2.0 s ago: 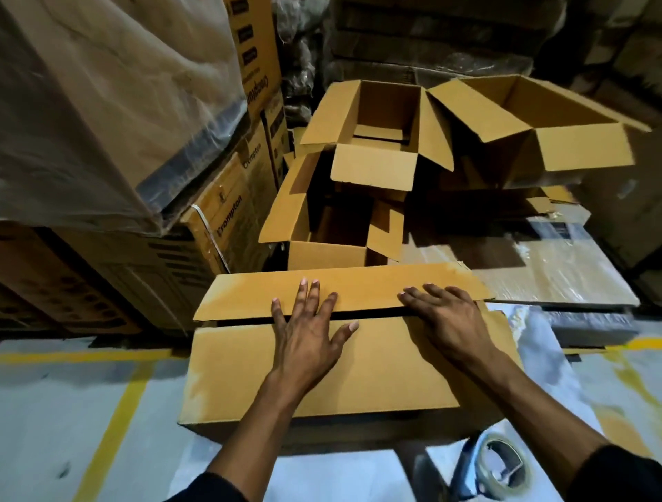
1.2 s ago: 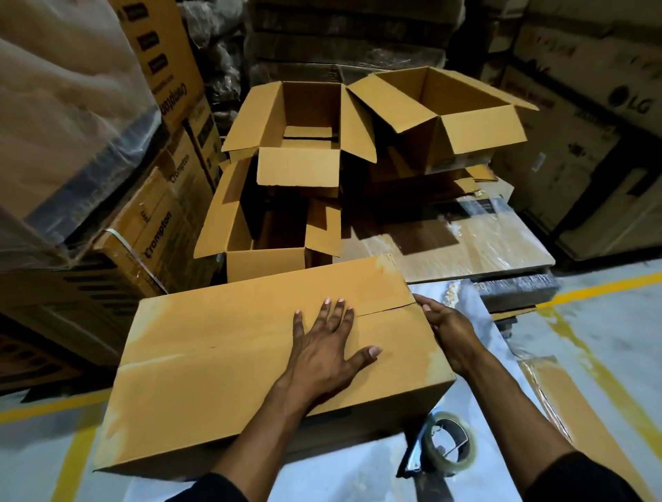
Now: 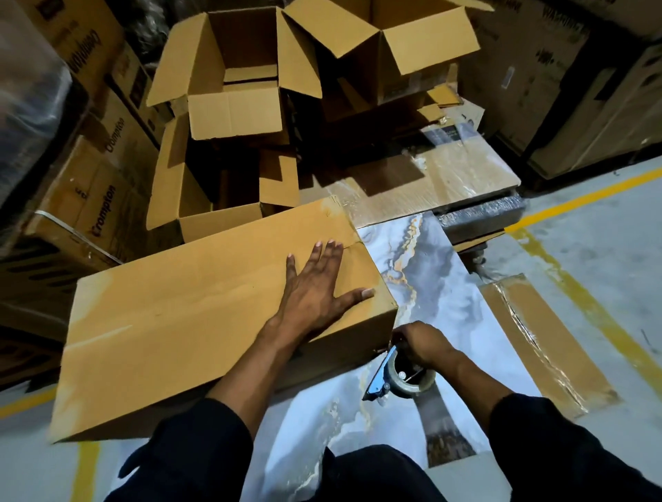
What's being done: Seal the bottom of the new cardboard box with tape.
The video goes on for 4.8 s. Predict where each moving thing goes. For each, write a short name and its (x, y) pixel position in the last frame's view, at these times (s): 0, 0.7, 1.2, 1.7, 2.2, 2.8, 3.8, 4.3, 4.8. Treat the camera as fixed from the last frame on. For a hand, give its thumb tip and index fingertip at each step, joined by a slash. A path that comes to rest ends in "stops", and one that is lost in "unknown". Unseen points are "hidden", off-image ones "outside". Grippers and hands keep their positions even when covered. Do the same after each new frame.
brown cardboard box with closed flaps: (222, 316) (236, 315) (236, 315) (236, 315) (236, 315) (236, 315) (234, 314) (238, 312) (249, 311)
blue tape dispenser with clear tape roll: (399, 373) (257, 419) (51, 367) (48, 317) (56, 304) (108, 316) (71, 334) (86, 337) (152, 312)
left hand: (368, 287)/(338, 241) (126, 397)/(160, 385) outside/(45, 379) (35, 342)/(50, 328) (0, 340)/(13, 345) (70, 341)/(80, 351) (37, 343)/(65, 320) (96, 352)/(86, 302) (119, 365)/(99, 308)
right hand: (403, 347)/(396, 345) (278, 389)/(270, 378) (104, 338)/(78, 322) (75, 323)/(48, 278) (77, 319)/(54, 266) (124, 312)/(103, 284) (71, 345)/(83, 325) (101, 339)/(99, 323) (171, 314)/(167, 300)

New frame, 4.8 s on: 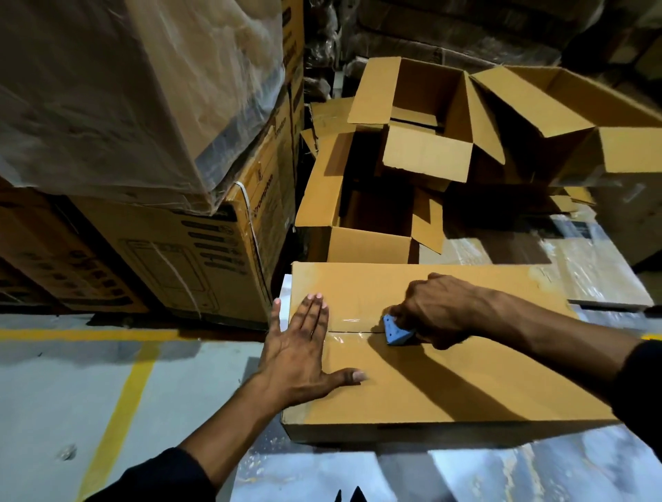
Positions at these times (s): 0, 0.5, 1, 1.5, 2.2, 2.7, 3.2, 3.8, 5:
brown cardboard box with closed flaps: (440, 352) (403, 362) (378, 377) (371, 368) (311, 379) (318, 379) (306, 385) (286, 385) (306, 388)
blue tape dispenser with clear tape roll: (401, 329) (389, 337) (338, 352) (423, 357) (368, 375) (429, 381) (463, 383) (509, 385) (505, 407)
left hand: (362, 370)/(323, 300) (341, 391)/(316, 318) (323, 408)/(299, 331) (356, 416)/(320, 331) (352, 440)/(324, 353) (361, 441)/(334, 355) (463, 467)/(415, 362) (413, 464)/(388, 370) (530, 467)/(485, 370)
right hand: (421, 338)/(405, 320) (391, 354)/(375, 307) (352, 367)/(339, 349) (428, 375)/(402, 339) (366, 411)/(340, 344) (433, 389)/(420, 362) (469, 415)/(433, 354) (534, 398)/(517, 383) (515, 406)/(536, 401)

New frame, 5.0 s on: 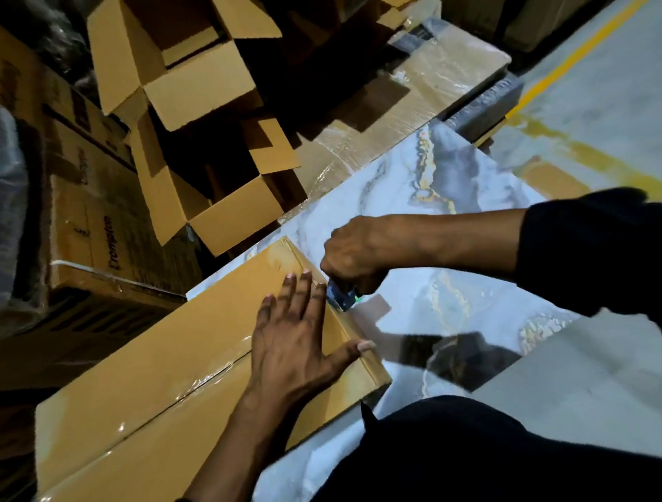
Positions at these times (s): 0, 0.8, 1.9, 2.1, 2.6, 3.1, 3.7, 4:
brown cardboard box with closed flaps: (207, 398) (224, 362) (227, 329) (247, 307) (250, 295) stops
blue tape dispenser with clear tape roll: (344, 294) (412, 279) (415, 201) (386, 210) (223, 409) outside (321, 397) (319, 399)
left hand: (365, 337)/(320, 273) (380, 325)/(354, 329) (361, 339)/(372, 273) (354, 367)/(375, 298) (177, 410)/(234, 379) (184, 478)/(195, 467) outside (243, 495)/(261, 485)
right hand: (358, 283)/(359, 272) (405, 274)/(387, 281) (416, 198)/(387, 189) (388, 208)/(355, 201) (251, 395)/(191, 411) (227, 488)/outside (351, 382)/(336, 414) (345, 385)/(326, 413)

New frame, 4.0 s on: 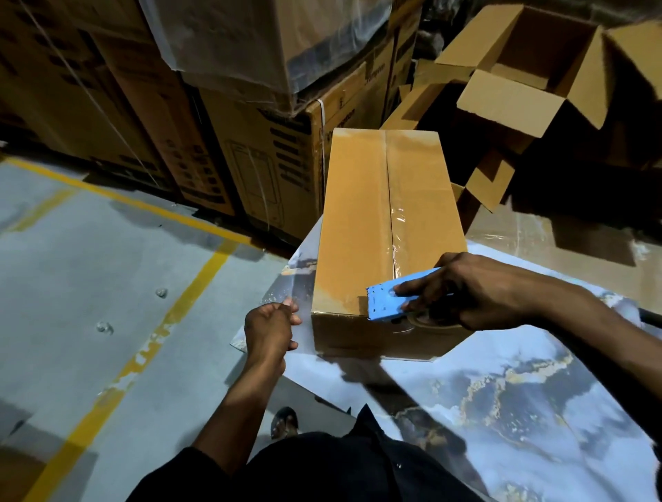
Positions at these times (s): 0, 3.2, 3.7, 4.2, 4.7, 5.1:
blue tape dispenser with clear tape roll: (412, 299) (544, 339) (527, 367) (533, 390) (526, 385) (510, 382)
left hand: (287, 298)/(297, 307) (435, 362)/(430, 305) (438, 363)/(432, 313) (508, 370)/(471, 326) (547, 326)/(511, 312) (527, 311)/(495, 311)
right hand: (432, 312)/(407, 309) (571, 351)/(547, 337) (524, 378)/(533, 359) (532, 383)/(524, 381) (522, 368)/(505, 362) (511, 363)/(497, 359)

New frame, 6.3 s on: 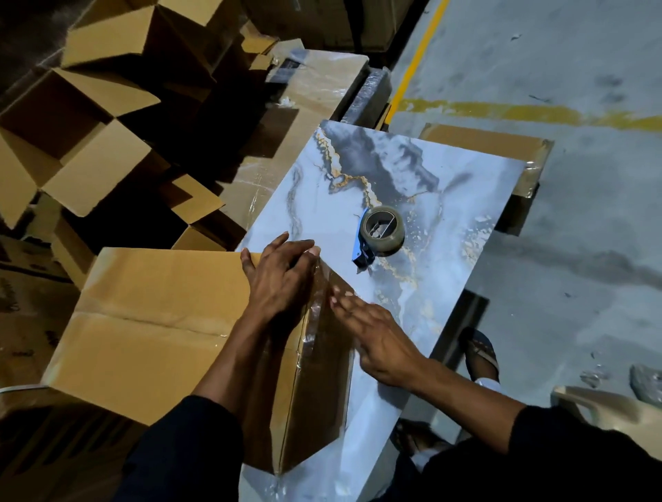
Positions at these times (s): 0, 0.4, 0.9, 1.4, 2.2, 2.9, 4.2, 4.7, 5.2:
brown cardboard box with closed flaps: (202, 342) (202, 345) (199, 344) (186, 355) (173, 366) (173, 370) (172, 365) (161, 373) (190, 358)
left hand: (311, 257)/(315, 246) (320, 255)/(320, 255) (260, 214)/(285, 215) (258, 313)/(258, 290) (278, 472)/(253, 397) (291, 469)/(259, 384) (226, 423)/(219, 393) (206, 436)/(172, 421) (173, 422)/(144, 422)
right hand: (361, 345)/(332, 295) (377, 306)/(349, 280) (304, 276)/(324, 234) (322, 328)/(342, 272) (288, 440)/(247, 372) (304, 462)/(259, 373) (297, 454)/(263, 407) (275, 337)/(265, 300) (299, 300)/(309, 303)

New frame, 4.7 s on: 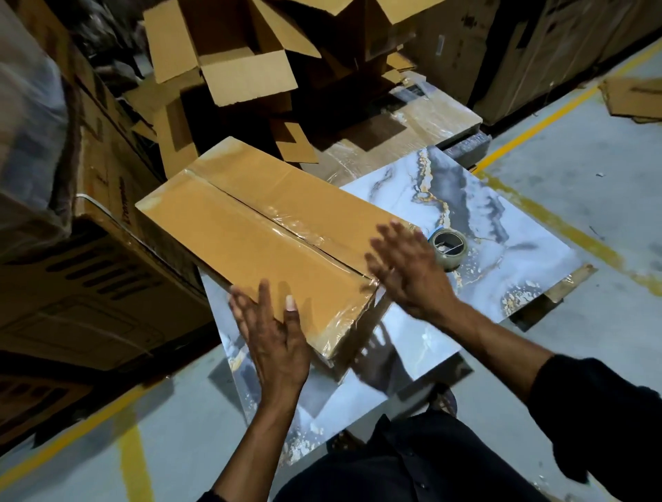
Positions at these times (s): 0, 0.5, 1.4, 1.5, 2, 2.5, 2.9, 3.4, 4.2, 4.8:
brown cardboard box with closed flaps: (279, 238) (295, 243) (298, 233) (298, 232) (248, 273) (235, 291) (241, 278) (249, 267) (327, 238) (337, 220)
left hand: (289, 300)/(260, 279) (254, 283)/(221, 273) (252, 277)/(225, 276) (255, 279)/(211, 273) (310, 239)/(277, 226) (323, 257)/(289, 239) (318, 262)/(296, 243) (268, 246)/(264, 250) (309, 250)/(270, 240) (357, 217)/(317, 211)
right hand: (374, 262)/(375, 233) (404, 246)/(400, 256) (406, 297)/(403, 274) (414, 283)/(405, 265) (334, 315)/(346, 333) (301, 188)/(324, 155) (321, 190)/(357, 166) (358, 258)/(390, 280) (402, 250)/(423, 241) (444, 233)/(423, 222)

